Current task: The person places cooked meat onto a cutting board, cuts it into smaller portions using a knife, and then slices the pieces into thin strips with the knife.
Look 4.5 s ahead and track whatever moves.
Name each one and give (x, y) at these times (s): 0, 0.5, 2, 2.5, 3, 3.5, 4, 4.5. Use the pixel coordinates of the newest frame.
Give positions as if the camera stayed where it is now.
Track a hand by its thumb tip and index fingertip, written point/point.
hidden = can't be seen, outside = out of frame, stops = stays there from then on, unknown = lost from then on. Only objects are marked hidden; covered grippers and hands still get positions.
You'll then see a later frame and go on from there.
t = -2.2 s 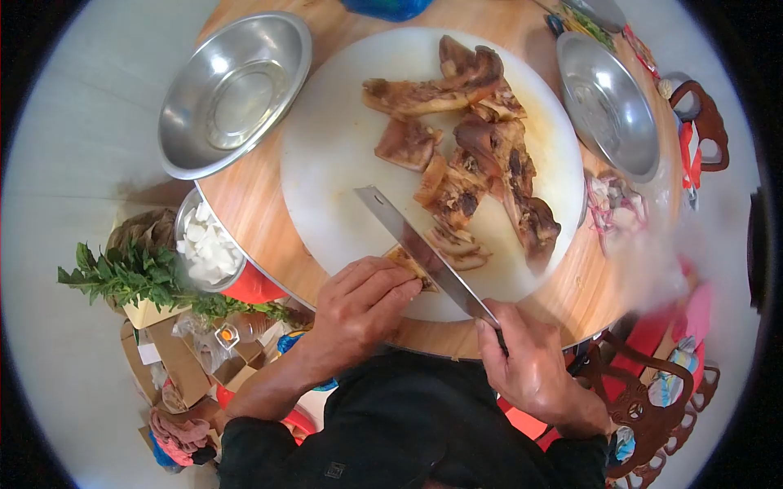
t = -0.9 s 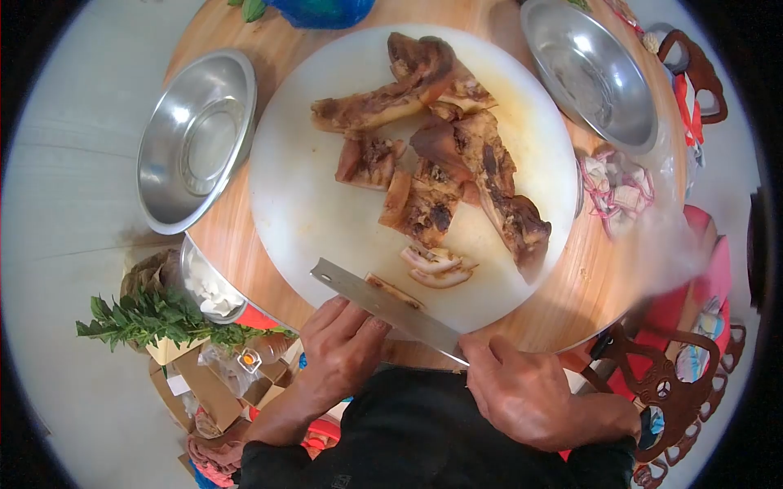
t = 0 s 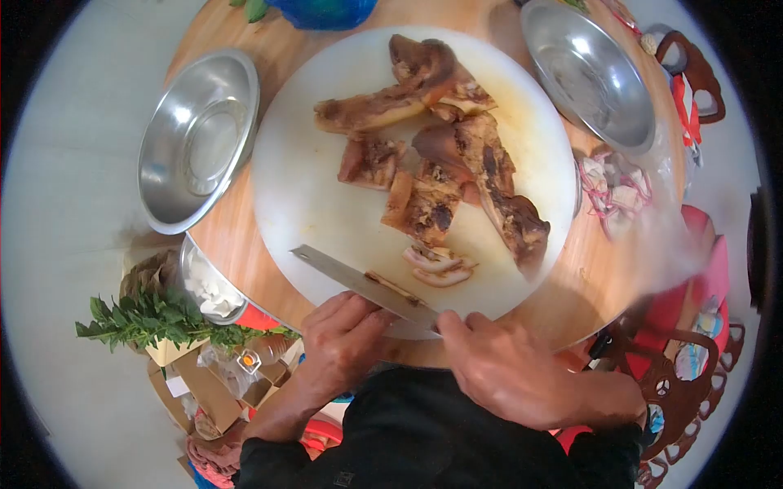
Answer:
steel cleaver: (367, 289) (388, 302) (379, 302) (386, 302) (399, 306) (398, 302) (375, 298) (386, 313)
small block of cooked meat: (393, 290) (391, 289) (390, 293) (390, 293) (394, 297) (385, 305) (387, 300) (390, 297)
right hand: (460, 355)/(456, 326) (472, 365)/(470, 342) (468, 365)/(470, 349) (471, 365)/(472, 345) (481, 367)/(481, 348) (480, 363)/(483, 351) (464, 363)/(468, 346) (470, 378)/(474, 362)

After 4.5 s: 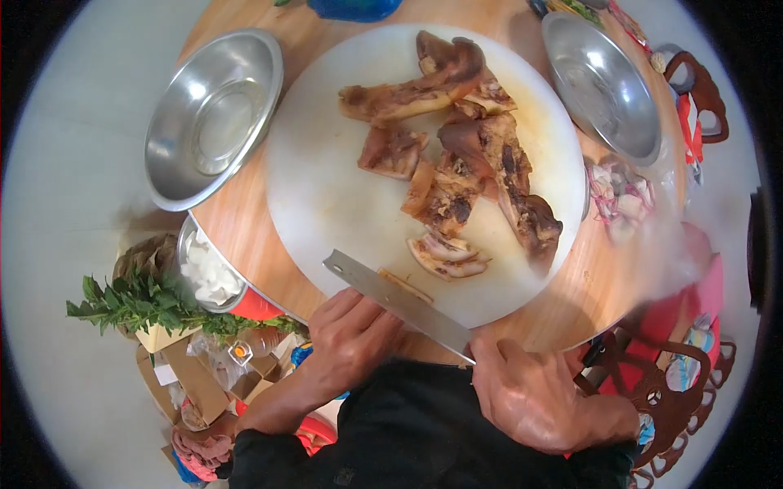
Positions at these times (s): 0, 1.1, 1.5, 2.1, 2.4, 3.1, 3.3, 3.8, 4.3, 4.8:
steel cleaver: (400, 303) (378, 284) (413, 305) (435, 307) (412, 294) (408, 310) (400, 302) (359, 279) (385, 291) (428, 285)
right hand: (482, 372)/(487, 356) (459, 353)/(466, 342) (491, 369)/(497, 354) (514, 371)/(516, 356) (493, 366)/(500, 350) (494, 375)/(493, 354) (491, 364)/(492, 346) (450, 338)/(453, 321) (474, 357)/(474, 327) (502, 356)/(507, 340)

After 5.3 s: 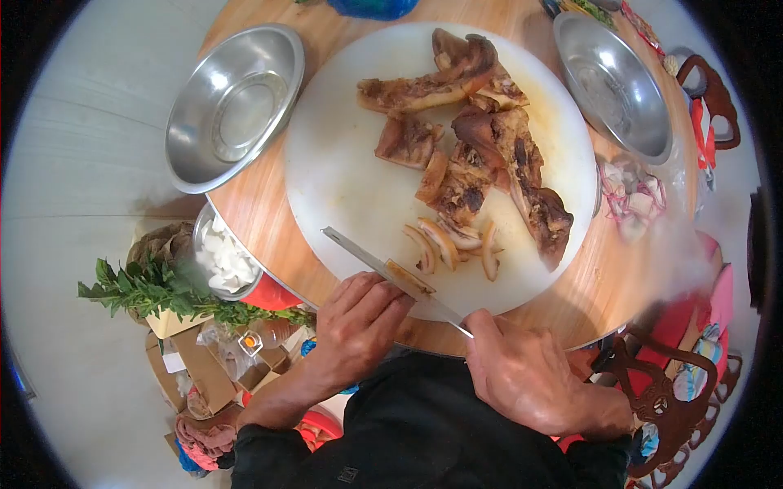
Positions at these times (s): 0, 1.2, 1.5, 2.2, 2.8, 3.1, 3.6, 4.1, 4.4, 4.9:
steel cleaver: (391, 275) (367, 259) (397, 274) (429, 295) (402, 285) (407, 287) (375, 269) (415, 292) (386, 280) (430, 290)
right hand: (477, 347)/(482, 332) (453, 328)/(454, 308) (479, 351)/(477, 326) (500, 361)/(503, 342) (481, 354)/(490, 344) (483, 357)/(492, 342) (461, 332)/(461, 315) (496, 366)/(498, 348) (470, 349)/(472, 333) (497, 358)/(505, 340)

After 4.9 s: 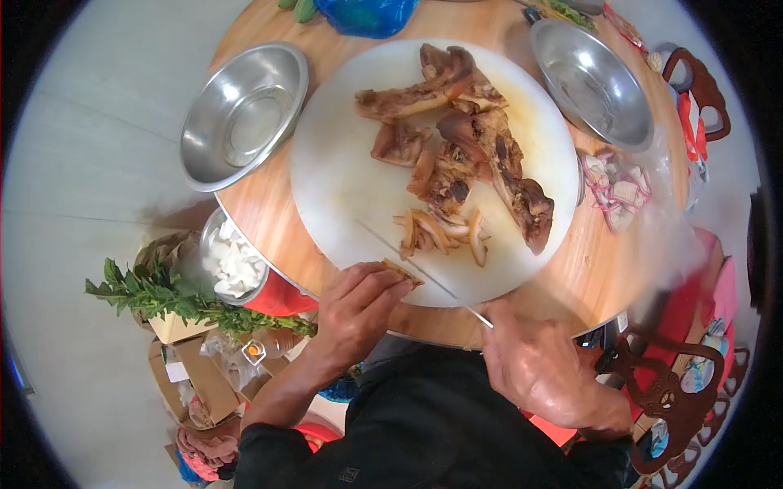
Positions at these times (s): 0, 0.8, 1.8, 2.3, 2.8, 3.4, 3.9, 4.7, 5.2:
steel cleaver: (421, 270) (410, 281) (395, 267) (378, 264) (398, 278) (382, 265) (359, 245) (428, 254) (412, 257)
left hand: (388, 298)/(406, 284) (383, 301)/(398, 285) (382, 295)/(397, 286) (382, 303)/(399, 281) (380, 302)/(395, 284) (382, 301)/(394, 286) (392, 303)/(405, 291) (402, 295)/(412, 277) (407, 309)/(412, 283)
right hand: (488, 334)/(494, 316) (492, 349)/(494, 326) (473, 326)/(472, 307) (458, 321)/(466, 310) (482, 341)/(482, 322) (460, 327)/(460, 305) (434, 309)/(436, 284) (486, 317)/(499, 310) (474, 318)/(486, 309)

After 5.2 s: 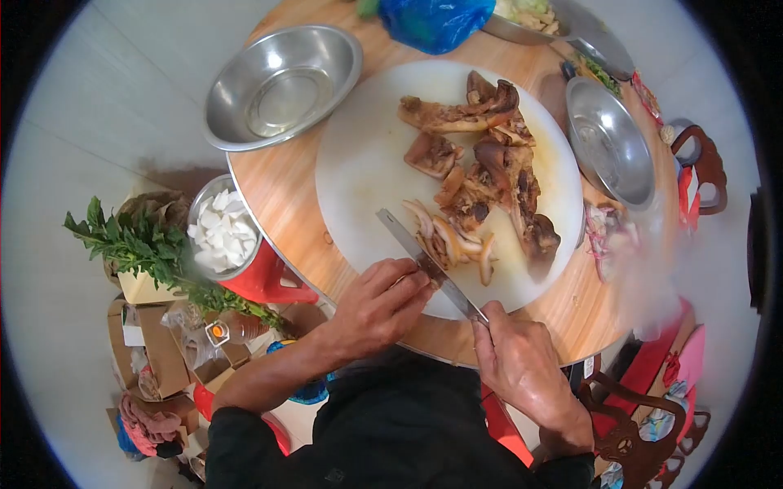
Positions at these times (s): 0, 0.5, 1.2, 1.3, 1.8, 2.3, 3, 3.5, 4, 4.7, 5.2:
steel cleaver: (428, 263) (423, 260) (423, 264) (423, 264) (431, 278) (410, 256) (416, 258) (448, 274) (428, 262) (426, 274) (408, 248)
left hand: (411, 313)/(424, 288) (408, 316)/(431, 289) (405, 305)/(425, 285) (405, 303)/(426, 285) (406, 307)/(424, 283) (404, 305)/(422, 283) (400, 291)/(421, 281) stops
right hand: (477, 331)/(489, 324) (476, 328)/(486, 319) (478, 332)/(487, 322) (476, 332)/(485, 322) (484, 347)/(496, 335) (472, 328)/(479, 313) (475, 328)/(482, 310) (501, 341)/(508, 328) (480, 330)/(492, 322) (480, 350)/(492, 338) (469, 328)/(474, 311)

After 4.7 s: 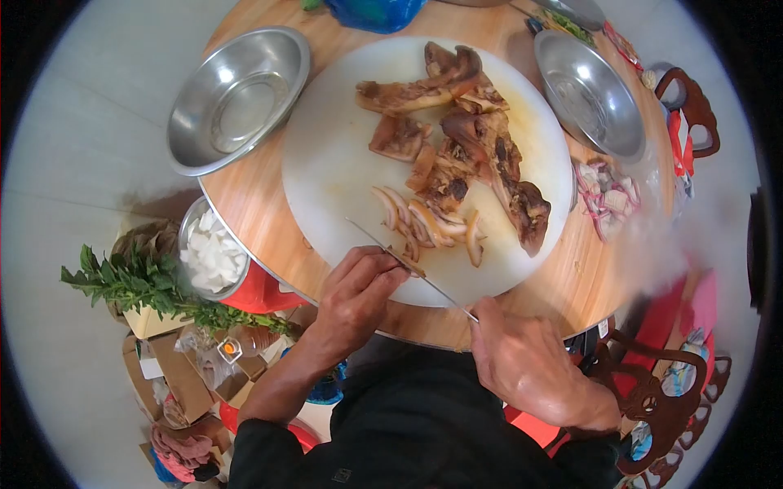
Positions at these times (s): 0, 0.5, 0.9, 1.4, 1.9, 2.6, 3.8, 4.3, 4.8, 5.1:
steel cleaver: (409, 267) (385, 242) (375, 236) (480, 244) (534, 269) (521, 284) (621, 204) (654, 119) (633, 157) (615, 164)
small block of cooked meat: (405, 263) (400, 260) (402, 260) (389, 247) hidden hidden hidden hidden hidden hidden
bunch of thin meat strips: (427, 225) (427, 225) (427, 225) (427, 225) (440, 231) (442, 237) (616, 124) (575, 96) stops
left hand: (384, 287)/(402, 268) (388, 285)/(402, 268) (386, 284)/(398, 270) (376, 252)/(382, 243) (421, 239)/(405, 188) (463, 255)/(448, 199) (635, 137)/(632, 106) (583, 39)/(579, 30) (438, 191)/(440, 145) (419, 174)/(408, 147)
right hand: (478, 338)/(488, 323) (463, 317)/(465, 298) (450, 308)/(453, 288) (520, 326)/(527, 312) (553, 338)/(543, 334) (534, 346)/(530, 349) (619, 241)/(601, 240) (652, 169)/(652, 178) (634, 226)/(624, 222) (619, 243)/(611, 236)

